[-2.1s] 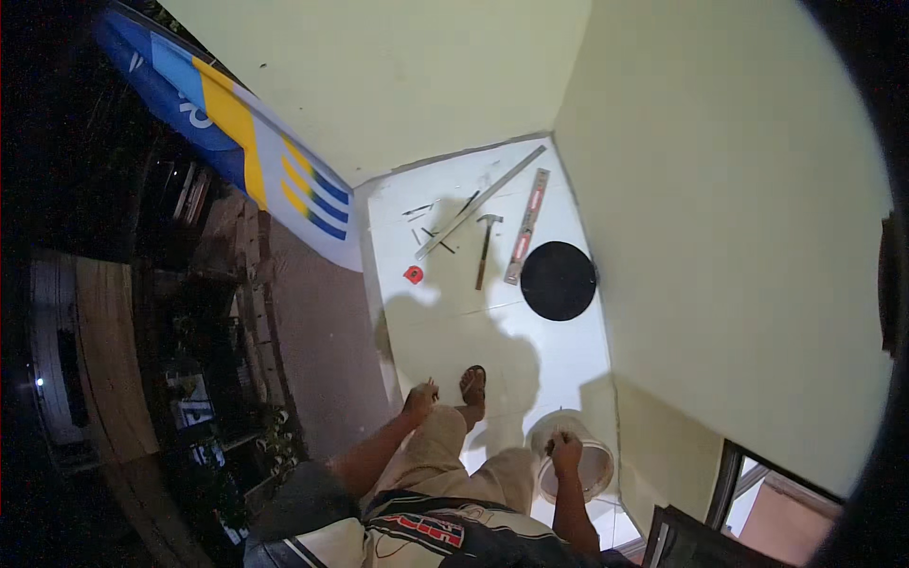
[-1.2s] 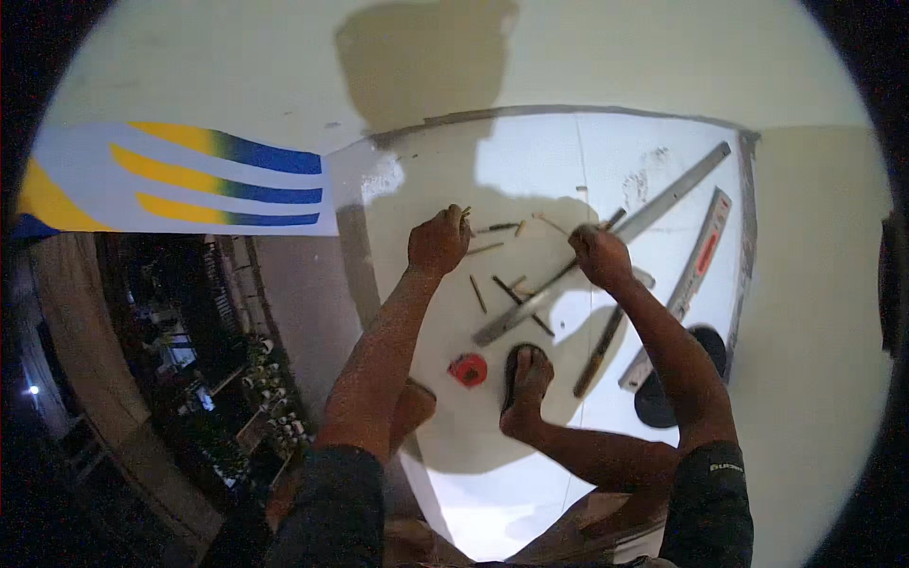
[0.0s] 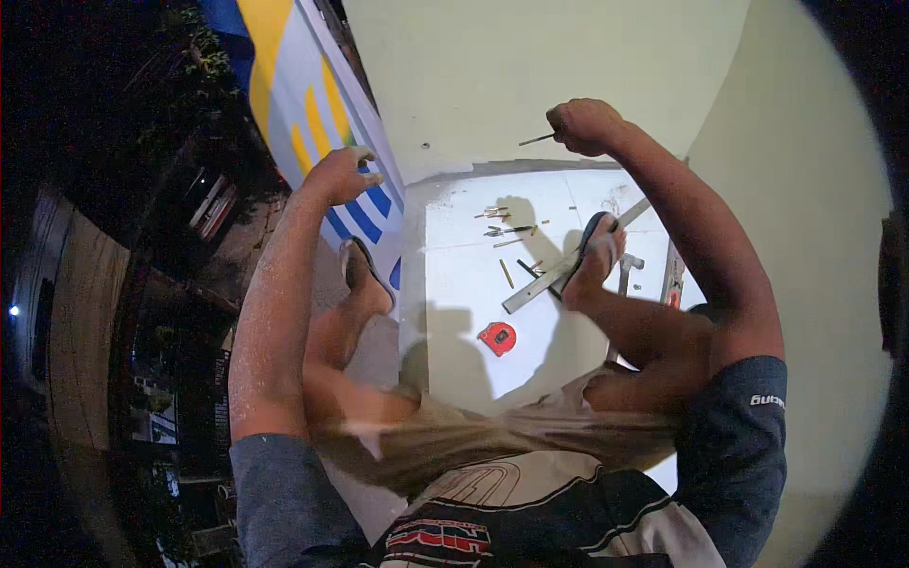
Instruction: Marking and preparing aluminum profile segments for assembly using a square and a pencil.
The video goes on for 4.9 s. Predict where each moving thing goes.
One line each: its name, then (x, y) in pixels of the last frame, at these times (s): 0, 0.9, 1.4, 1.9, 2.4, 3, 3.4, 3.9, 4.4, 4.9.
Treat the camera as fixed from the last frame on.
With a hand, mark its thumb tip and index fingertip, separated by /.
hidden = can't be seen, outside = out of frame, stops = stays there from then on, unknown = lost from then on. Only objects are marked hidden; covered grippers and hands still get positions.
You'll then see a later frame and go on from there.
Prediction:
thin steel rod: (537, 139) (529, 211) (522, 207) (469, 187) (431, 177) (492, 245) (488, 260) (501, 265) stops
brass anchor bolt: hidden hidden hidden (469, 212) (425, 177) (449, 257) (471, 261) (481, 255) (488, 253) (497, 263)
left hand: (380, 182)/(372, 161) (484, 241)/(482, 234) (493, 226)/(490, 222) (464, 192)/(467, 193) (426, 179)/(429, 180) (459, 257)/(459, 261) (480, 267)/(478, 268) (486, 261)/(484, 264) (490, 256)/(490, 258) (502, 263)/(503, 264)
right hand: (564, 140)/(566, 134) (547, 217)/(550, 219) (533, 214)/(536, 219) (480, 200)/(479, 208) (444, 190)/(446, 198) (503, 258)/(501, 269) (497, 268)/(500, 278) (513, 231)/(520, 230) (505, 232)/(505, 227) (507, 232)/(506, 230)

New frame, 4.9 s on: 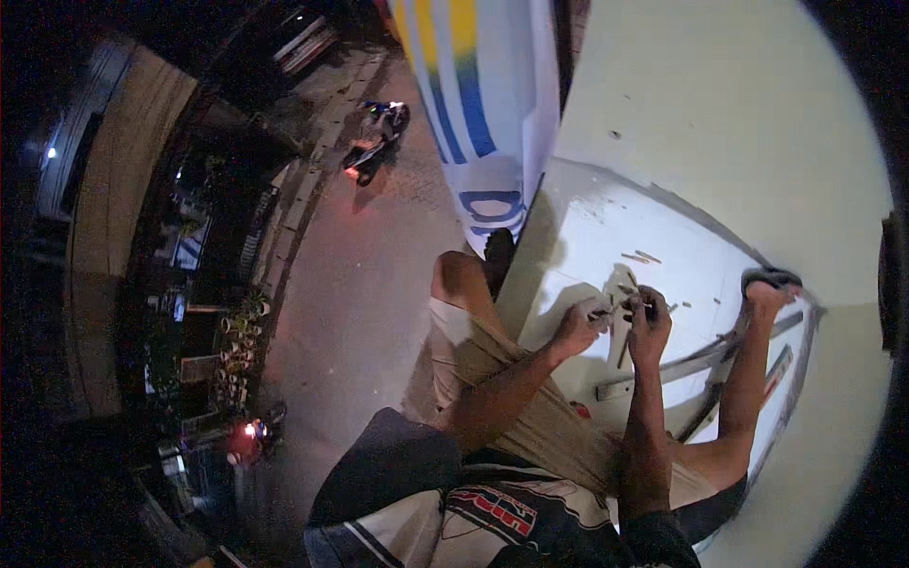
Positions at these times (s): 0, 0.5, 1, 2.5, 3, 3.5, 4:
left hand: (608, 319)/(607, 316) (602, 321)/(601, 316) (593, 320)/(591, 316) (604, 324)/(605, 312) (591, 309)/(592, 307) (597, 301)/(599, 301) (606, 301)/(605, 298)
right hand: (637, 299)/(637, 290) (632, 296)/(632, 291) (625, 307)/(627, 300) (621, 328)/(626, 311) (647, 320)/(652, 302) (657, 325)/(657, 318) (629, 332)/(632, 326)

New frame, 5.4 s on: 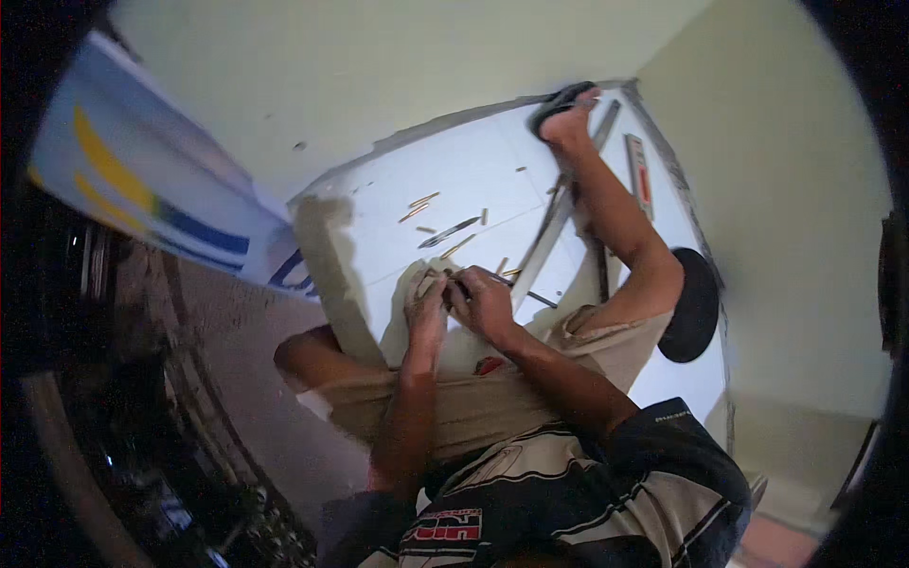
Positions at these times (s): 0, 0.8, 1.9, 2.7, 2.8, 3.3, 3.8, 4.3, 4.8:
long aluminum profile with holes: (561, 216) (558, 218) (681, 137) (481, 45) (429, 72) (298, 117) (303, 154) (300, 165) (348, 138)
brass anchor bolt: (446, 277) hidden (485, 132) (356, 59) (308, 89) hidden hidden hidden (299, 161)
left hand: (440, 275)/(431, 266) (413, 281)/(397, 269) (467, 147)/(432, 120) (419, 44)/(227, 63) (370, 80)/(193, 91) (250, 142)/(224, 122) (271, 180)/(286, 144) (280, 199)/(282, 164) (267, 176)/(264, 152)
right hand: (452, 287)/(457, 284) (542, 211)/(569, 219) (643, 231)/(617, 184) (539, 309)/(472, 244) (494, 315)/(456, 245) (420, 318)/(431, 239) (420, 300)/(436, 235) (415, 301)/(428, 237) (469, 271)/(412, 253)

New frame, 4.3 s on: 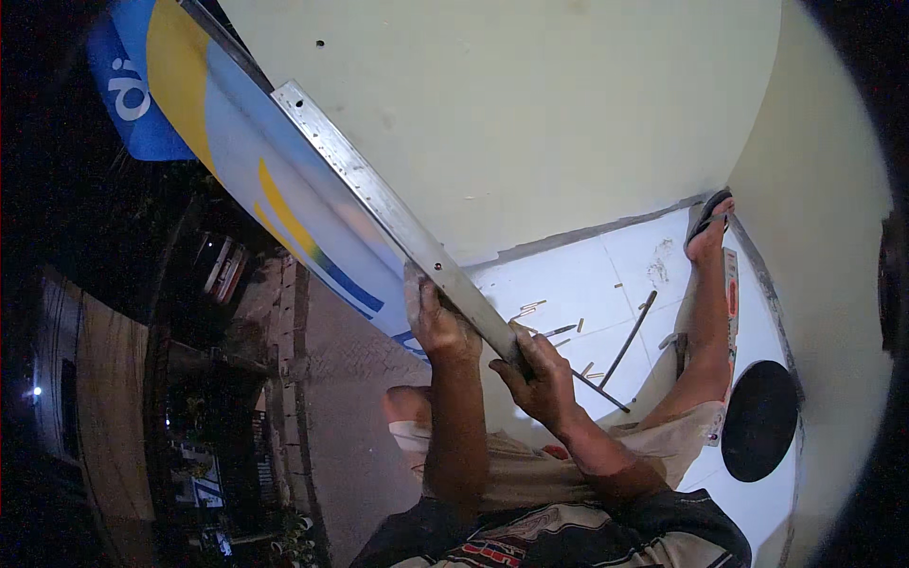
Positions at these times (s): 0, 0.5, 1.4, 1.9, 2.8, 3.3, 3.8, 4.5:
long aluminum profile with holes: (436, 266) (467, 254) (482, 249) (499, 247) (493, 256) (495, 254) (490, 260) (488, 263)
brass anchor bolt: hidden (437, 262) (431, 279) (446, 273) (436, 282) (442, 281) (447, 284) (438, 292)
left hand: (422, 281)/(427, 260) (417, 266)/(416, 251) (447, 272)/(410, 267) (458, 269)/(426, 264) (454, 274)/(426, 271) (459, 275)/(433, 272) (458, 280)/(429, 277) (455, 291)/(413, 285)
right hand: (498, 367)/(513, 324) (530, 349)/(503, 334) (535, 364)/(518, 345) (540, 362)/(521, 356) (528, 369)/(517, 342) (527, 372)/(524, 343) (535, 367)/(517, 369) (529, 383)/(512, 361)

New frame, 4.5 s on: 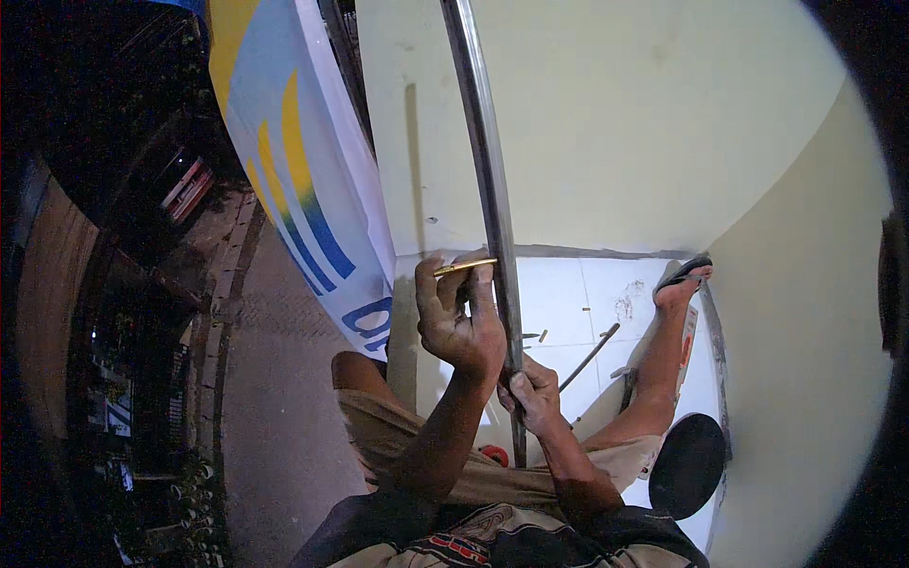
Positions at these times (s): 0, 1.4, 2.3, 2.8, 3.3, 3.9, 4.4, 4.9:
long aluminum profile with holes: (501, 253) (503, 256) (580, 278) (664, 318) (664, 335) (651, 338) (652, 353) (654, 350)
brass anchor bolt: (464, 266) (467, 266) (453, 272) (473, 371) (483, 373) (480, 372) (480, 367) (490, 367)
left hand: (481, 269)/(441, 251) (489, 271)/(443, 252) (442, 282)/(432, 271) (468, 368)/(467, 367) (472, 372)/(470, 375) (472, 373)/(466, 371) (471, 369)/(467, 367) (477, 370)/(476, 368)
right hand: (516, 377)/(497, 353) (506, 379)/(503, 348) (561, 365)/(559, 337) (650, 335)/(654, 321) (661, 331)/(655, 331) (644, 337)/(640, 341) (639, 350)/(647, 357) (610, 351)/(635, 347)

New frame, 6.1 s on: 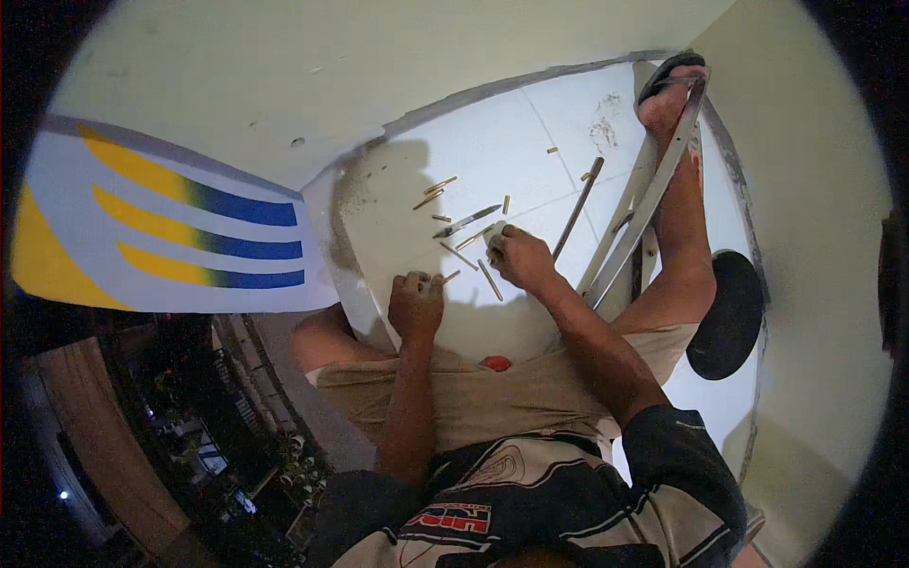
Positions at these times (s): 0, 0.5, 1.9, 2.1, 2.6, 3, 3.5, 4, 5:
slim brass rod: (472, 239) (477, 235) (478, 264) (475, 274) (476, 264) (468, 270) (461, 268) (510, 247) (597, 211)
left hand: (433, 278)/(424, 274) (465, 253)/(457, 247) (466, 267)/(468, 261) (465, 266)/(470, 261) (459, 264)/(464, 259) (455, 268)/(456, 254) (446, 262)/(444, 244) (469, 275)/(461, 256) (584, 203)/(581, 198)
right hand: (494, 257)/(494, 244) (498, 271)/(494, 263) (485, 268)/(485, 257) (489, 279)/(483, 257) (541, 259)/(540, 244) (585, 195)/(589, 186) (738, 242)/(738, 238) (654, 239)/(651, 232) (717, 226)/(711, 223)

